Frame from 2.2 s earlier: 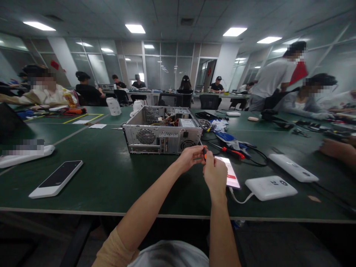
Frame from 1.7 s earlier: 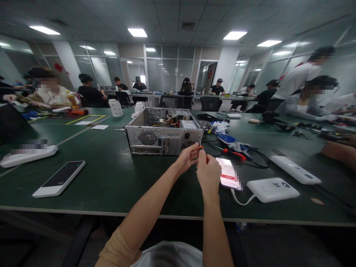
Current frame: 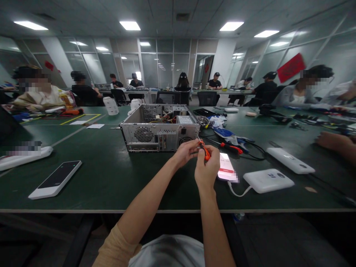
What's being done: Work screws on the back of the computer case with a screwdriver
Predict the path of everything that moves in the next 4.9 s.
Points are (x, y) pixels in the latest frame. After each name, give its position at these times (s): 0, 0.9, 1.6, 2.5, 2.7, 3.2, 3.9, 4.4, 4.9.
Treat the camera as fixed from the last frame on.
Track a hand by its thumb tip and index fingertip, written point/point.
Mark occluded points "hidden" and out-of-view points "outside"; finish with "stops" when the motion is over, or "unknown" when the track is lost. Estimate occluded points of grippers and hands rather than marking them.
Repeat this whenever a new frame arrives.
right hand: (203, 150)/(204, 148) (199, 156)/(195, 153) (204, 150)/(205, 150) (204, 155)/(206, 151) (204, 156)/(204, 151) (206, 151)/(206, 152) (205, 152)/(206, 150) (201, 156)/(204, 150) (203, 153)/(209, 151)

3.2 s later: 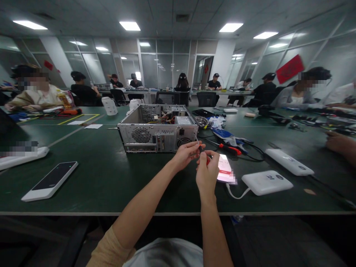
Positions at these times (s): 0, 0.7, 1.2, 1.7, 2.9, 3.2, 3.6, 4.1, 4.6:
right hand: (204, 152)/(204, 153) (203, 153)/(205, 151) (199, 158)/(202, 151) (201, 154)/(207, 152) (209, 153)/(206, 153) (203, 154)/(207, 151) (199, 155)/(204, 150) (201, 160)/(198, 154) (208, 152)/(206, 151)

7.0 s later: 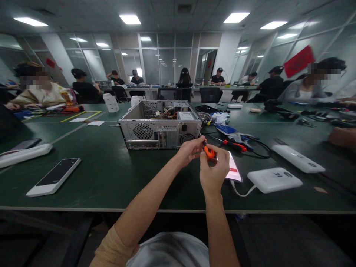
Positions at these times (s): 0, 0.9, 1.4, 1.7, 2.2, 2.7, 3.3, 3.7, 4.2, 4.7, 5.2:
right hand: (205, 154)/(206, 147) (205, 151)/(208, 145) (205, 151)/(212, 142) (207, 150)/(210, 146) (203, 154)/(202, 147) (205, 151)/(209, 147) (203, 153)/(202, 147) (200, 154)/(204, 145) (202, 151)/(206, 147) (202, 151)/(208, 142) (207, 153)/(208, 143)

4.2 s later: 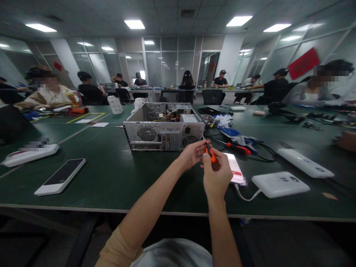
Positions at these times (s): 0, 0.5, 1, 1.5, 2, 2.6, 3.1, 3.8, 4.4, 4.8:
right hand: (206, 154)/(210, 149) (206, 153)/(212, 145) (211, 155)/(212, 145) (208, 160)/(201, 151) (208, 159)/(212, 144) (206, 153)/(214, 145) (205, 156)/(209, 150) (207, 158)/(212, 149) (209, 157)/(209, 149) (214, 152)/(213, 151)

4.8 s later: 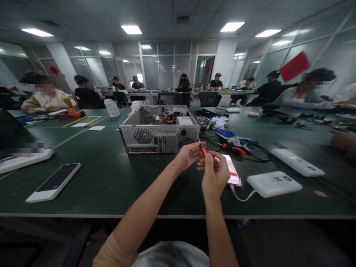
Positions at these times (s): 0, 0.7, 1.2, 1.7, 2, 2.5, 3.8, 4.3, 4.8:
orange and black screwdriver: (203, 151) (203, 151) (204, 153) (204, 151) (201, 150) (201, 153) (207, 164) (196, 163) (195, 162)
left hand: (202, 141)/(205, 143) (200, 142)/(204, 144) (199, 144)/(204, 144) (202, 143)/(205, 145) (201, 143)/(205, 145) (202, 144)/(206, 146) (190, 149)/(191, 151) (187, 161)/(188, 157) (190, 163)/(192, 157)
right hand: (209, 153)/(208, 152) (202, 155)/(208, 153) (202, 157)/(205, 151) (205, 152)/(207, 158) (201, 152)/(200, 161) (203, 152)/(202, 163) (205, 168)/(207, 161) (198, 168)/(196, 164) (197, 167)/(196, 162)

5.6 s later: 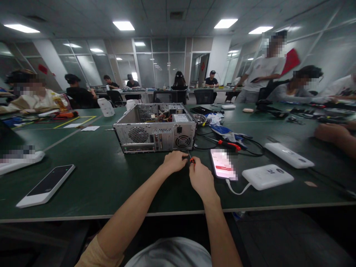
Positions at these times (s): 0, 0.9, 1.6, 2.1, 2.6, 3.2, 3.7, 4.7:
orange and black screwdriver: (191, 159) (192, 161) (195, 166) (194, 169) (191, 162) (192, 166) (191, 168) (194, 169)
left hand: (187, 160)/(189, 155) (191, 157)/(193, 164) (192, 157)/(193, 163) (194, 159)/(193, 163) (195, 157)/(192, 162) (194, 159)/(192, 162) (195, 160)/(192, 163) (197, 161)/(191, 158)
right hand: (193, 164)/(192, 160) (193, 165)/(194, 162) (195, 166)/(195, 166) (190, 171)/(192, 165) (194, 166)/(193, 166) (192, 168)/(191, 167) (190, 171)/(192, 169) (192, 172)/(193, 166)

